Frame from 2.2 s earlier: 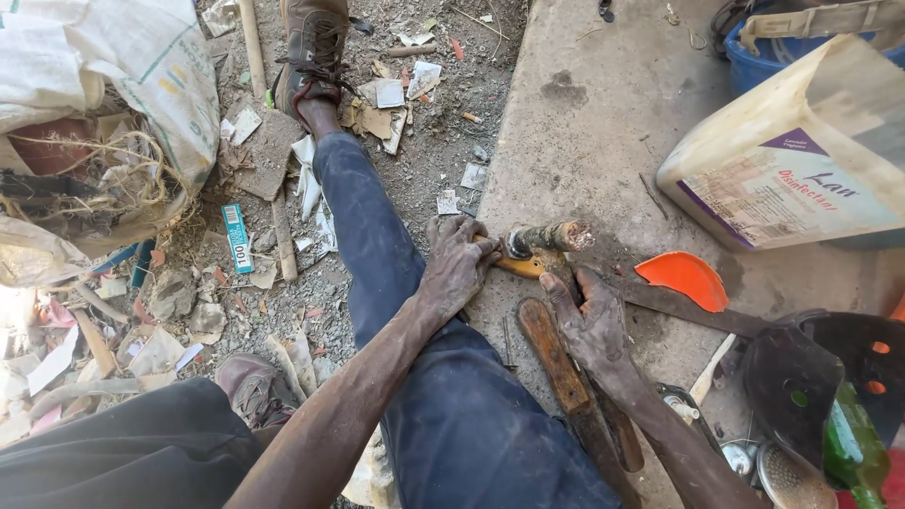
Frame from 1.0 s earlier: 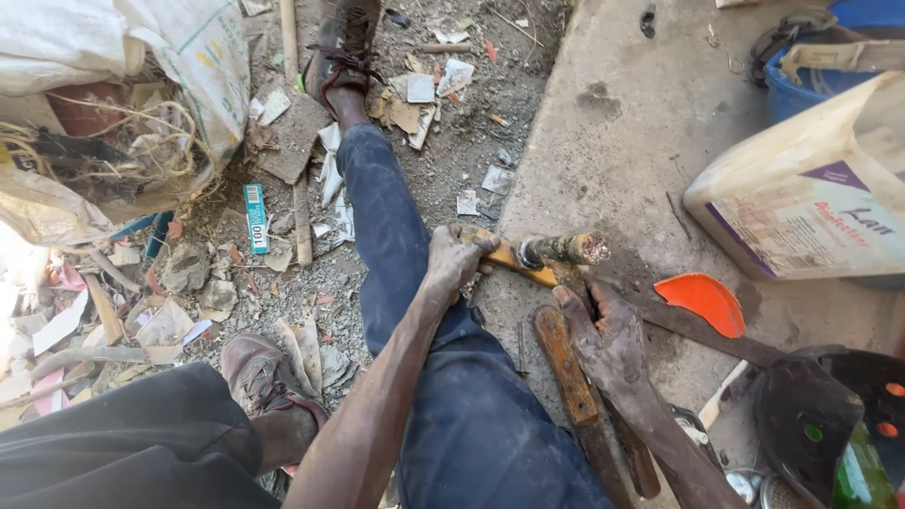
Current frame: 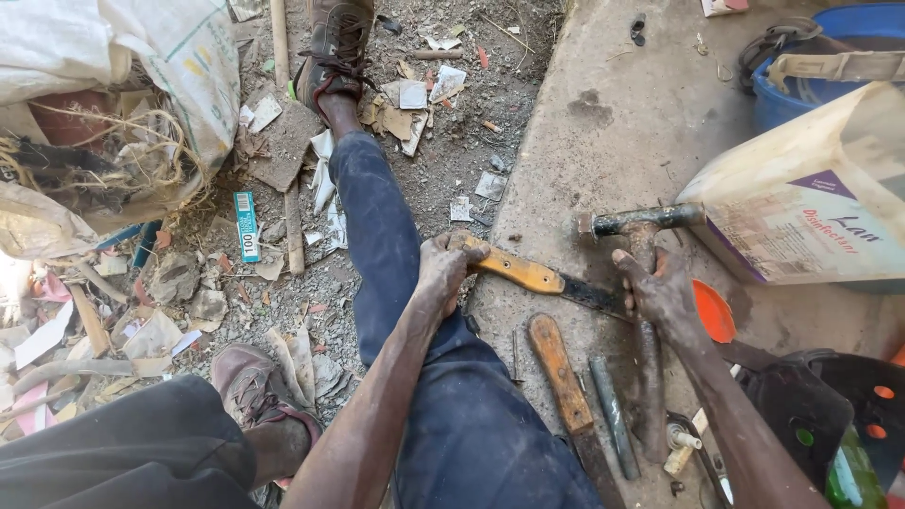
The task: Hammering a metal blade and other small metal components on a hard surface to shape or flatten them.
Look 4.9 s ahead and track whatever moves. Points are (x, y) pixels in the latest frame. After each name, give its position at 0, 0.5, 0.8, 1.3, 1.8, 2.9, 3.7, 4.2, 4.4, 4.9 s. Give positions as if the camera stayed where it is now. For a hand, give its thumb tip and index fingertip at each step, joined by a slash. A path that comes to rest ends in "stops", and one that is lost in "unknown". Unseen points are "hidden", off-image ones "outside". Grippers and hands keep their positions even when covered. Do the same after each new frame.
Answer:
machete with yellow wooden handle: (537, 277) (510, 258) (535, 244) (514, 259) (510, 263) (502, 261) (506, 260) (498, 258) (507, 254) (521, 263)
left hand: (487, 247)/(473, 241) (486, 236)/(473, 235) (480, 225)/(482, 234) (486, 237)/(472, 236) (504, 249)/(489, 249) (499, 252)/(485, 248) (494, 249)/(483, 244) (503, 251)/(489, 246) stops
right hand: (626, 257)/(638, 270) (504, 275)/(513, 248) (522, 265)/(531, 240) (504, 278)/(515, 249) (501, 277)/(512, 249) (511, 262)/(511, 257) (502, 258)/(511, 258) (504, 262)/(511, 258) (515, 261)/(524, 244) (531, 239)/(527, 226)

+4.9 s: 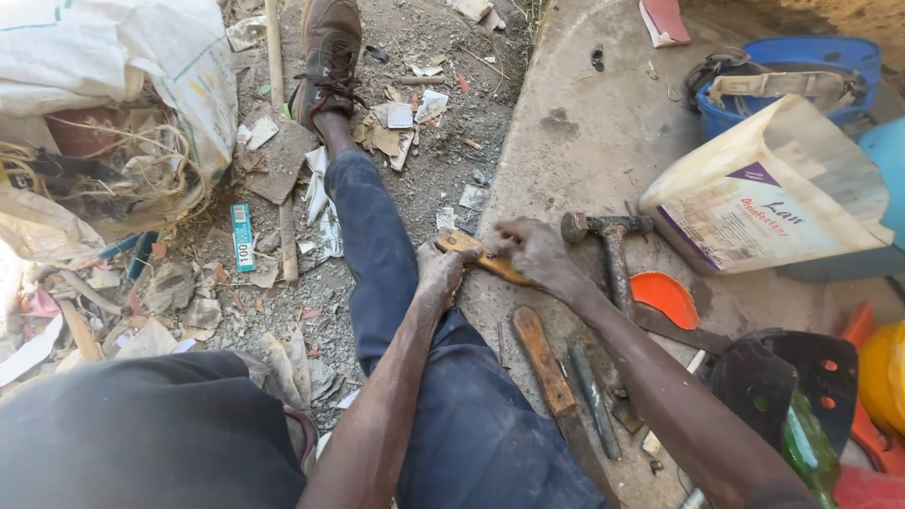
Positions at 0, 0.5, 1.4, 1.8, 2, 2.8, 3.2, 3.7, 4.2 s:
metal hammer: (619, 277) (619, 277) (619, 277) (619, 277) (618, 279) (559, 296) (552, 274) (548, 268) (547, 278)
machete with yellow wooden handle: (501, 266) (485, 256) (489, 257) (515, 271) (517, 272) (514, 276) (516, 271) stops
left hand: (483, 251)/(467, 246) (482, 253)/(476, 227) (490, 266)/(491, 252) (492, 262)/(488, 256) stops
right hand: (508, 242)/(504, 232) (487, 259)/(487, 255) (502, 263)/(495, 254) (566, 253)/(569, 241) (604, 291)/(624, 283) (562, 294)/(568, 286) (533, 273)/(546, 251) (539, 269)/(541, 232) (535, 276)/(536, 239)

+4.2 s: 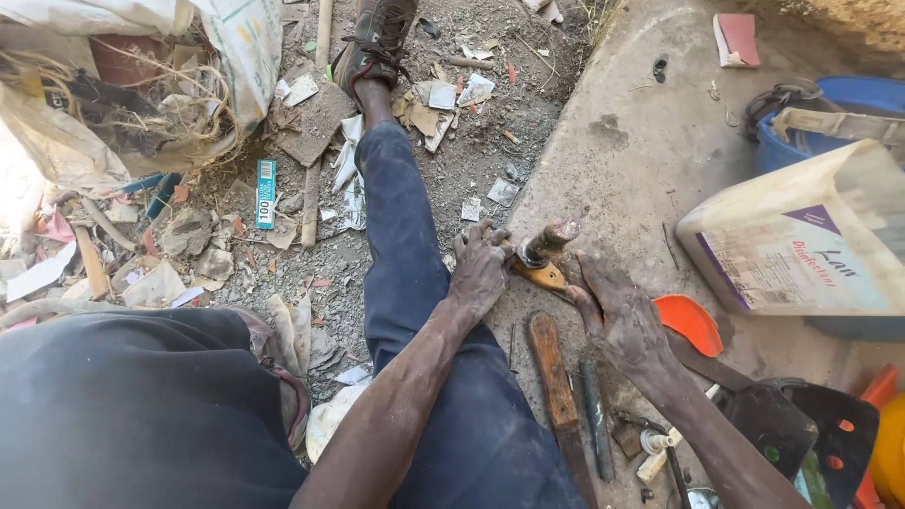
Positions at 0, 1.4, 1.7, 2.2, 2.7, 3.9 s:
metal hammer: (588, 297) (573, 281) (571, 285) (575, 285) (607, 282) (578, 297)
left hand: (516, 263)/(515, 261) (511, 259)/(506, 239) (513, 251)/(511, 241) (524, 251)/(507, 222) (511, 275)/(510, 258) (502, 267)/(509, 251)
right hand: (573, 291)/(579, 252) (566, 276)/(566, 235) (561, 283)/(561, 245) (568, 283)/(571, 245) (592, 273)/(598, 237) (567, 287)/(564, 248)

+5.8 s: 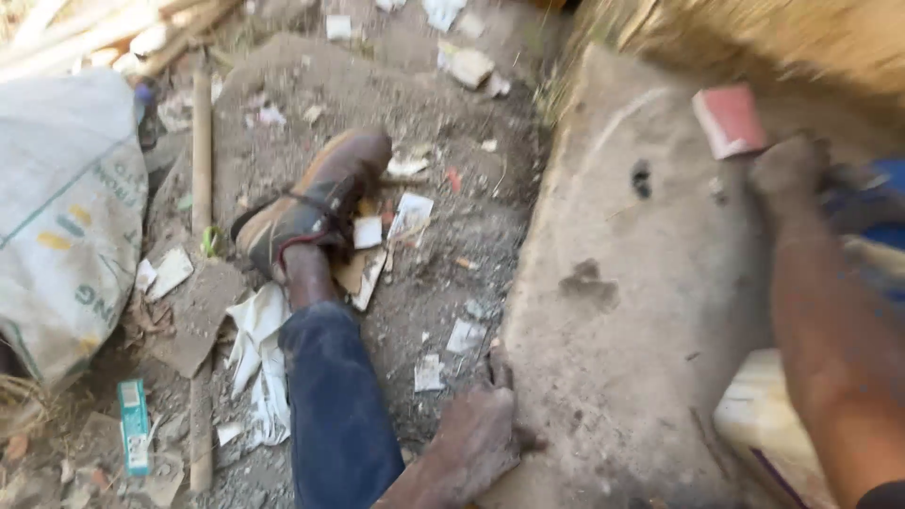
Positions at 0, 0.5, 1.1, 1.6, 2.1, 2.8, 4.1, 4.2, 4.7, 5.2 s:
machete with yellow wooden handle: (532, 426) (542, 447) (531, 418) (529, 402) (525, 406) (543, 427) (513, 405) (513, 409) (507, 410) (491, 400)
left hand: (540, 442)/(481, 350) (545, 362)/(500, 315) (483, 407)/(488, 382) (489, 392)/(490, 368) (487, 396)/(489, 366) (529, 430)/(525, 402) (470, 370)/(466, 357) (477, 370)/(467, 351) (482, 372)/(458, 347) (481, 392)/(465, 364)
right hand: (769, 158)/(775, 164) (698, 152)/(663, 167) (557, 413)/(553, 405) (549, 412)/(548, 407) (539, 411)/(549, 408) (595, 476)/(601, 453) (528, 390)/(523, 378) (528, 395)/(522, 382) (522, 398)/(523, 383) (500, 403)/(503, 395)

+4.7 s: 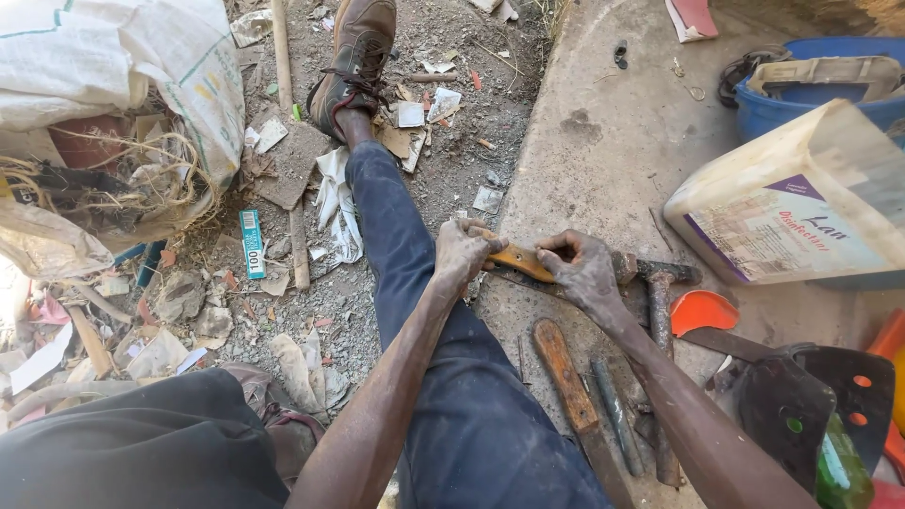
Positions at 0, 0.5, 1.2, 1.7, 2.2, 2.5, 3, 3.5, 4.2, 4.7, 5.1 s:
machete with yellow wooden handle: (527, 263) (514, 255) (510, 259) (518, 260) (523, 263) (522, 259) (524, 258) (535, 259) (521, 262) (526, 265) (532, 266)
left hand: (505, 240)/(484, 228) (505, 254)/(490, 238) (507, 258)/(502, 254) (510, 260)/(495, 247) (513, 259)/(505, 250) (516, 256)/(508, 251) (518, 260)/(509, 254) (517, 258)/(513, 254) (520, 262)/(512, 258) (525, 264)/(520, 259) (523, 265)/(520, 260)
right hand: (540, 256)/(540, 246) (521, 263)/(523, 259) (531, 267)/(532, 267) (523, 266)/(527, 267) (529, 272)/(534, 263) (553, 266)/(558, 260) (530, 259)/(543, 275) (553, 260)/(552, 269) (541, 273)/(551, 272) (541, 257)/(543, 286) (547, 277)/(559, 282)

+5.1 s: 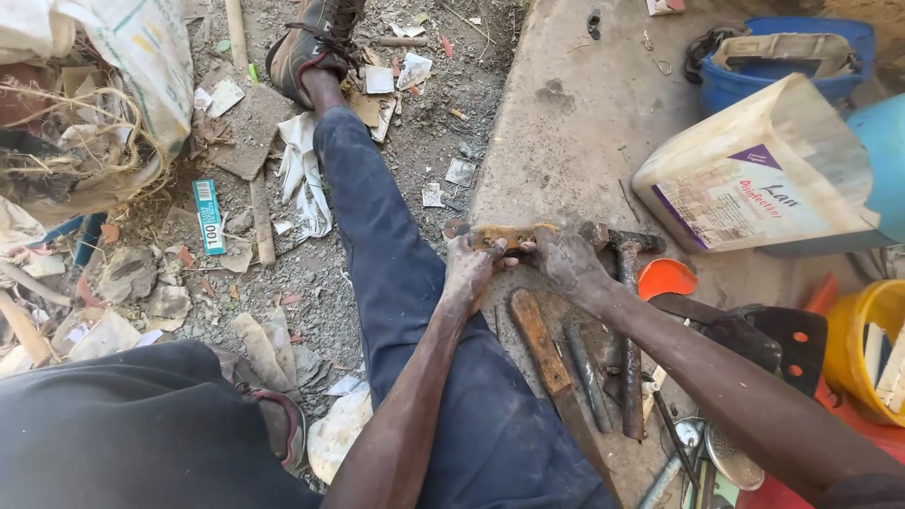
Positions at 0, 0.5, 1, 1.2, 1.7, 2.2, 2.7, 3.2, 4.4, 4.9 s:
machete with yellow wooden handle: (513, 238) (511, 236) (516, 227) (496, 225) (514, 238) (536, 242) (531, 238) (487, 236) (510, 243) (524, 248)
left hand: (506, 236)/(502, 232) (510, 229)/(480, 228) (509, 233)/(504, 231) (494, 230)/(490, 227) (501, 226)/(495, 220) (496, 198)/(503, 214) (460, 207)/(460, 203) (463, 208)/(446, 208) (490, 245)/(493, 232) (492, 243)/(491, 230)
right hand: (528, 248)/(540, 253) (527, 248)/(532, 247) (517, 230)/(524, 252) (511, 249)/(525, 227) (537, 242)/(531, 226) (542, 228)/(533, 226) (538, 213)/(529, 219) (495, 242)/(501, 217) (495, 247)/(499, 226) (612, 297)/(638, 283)

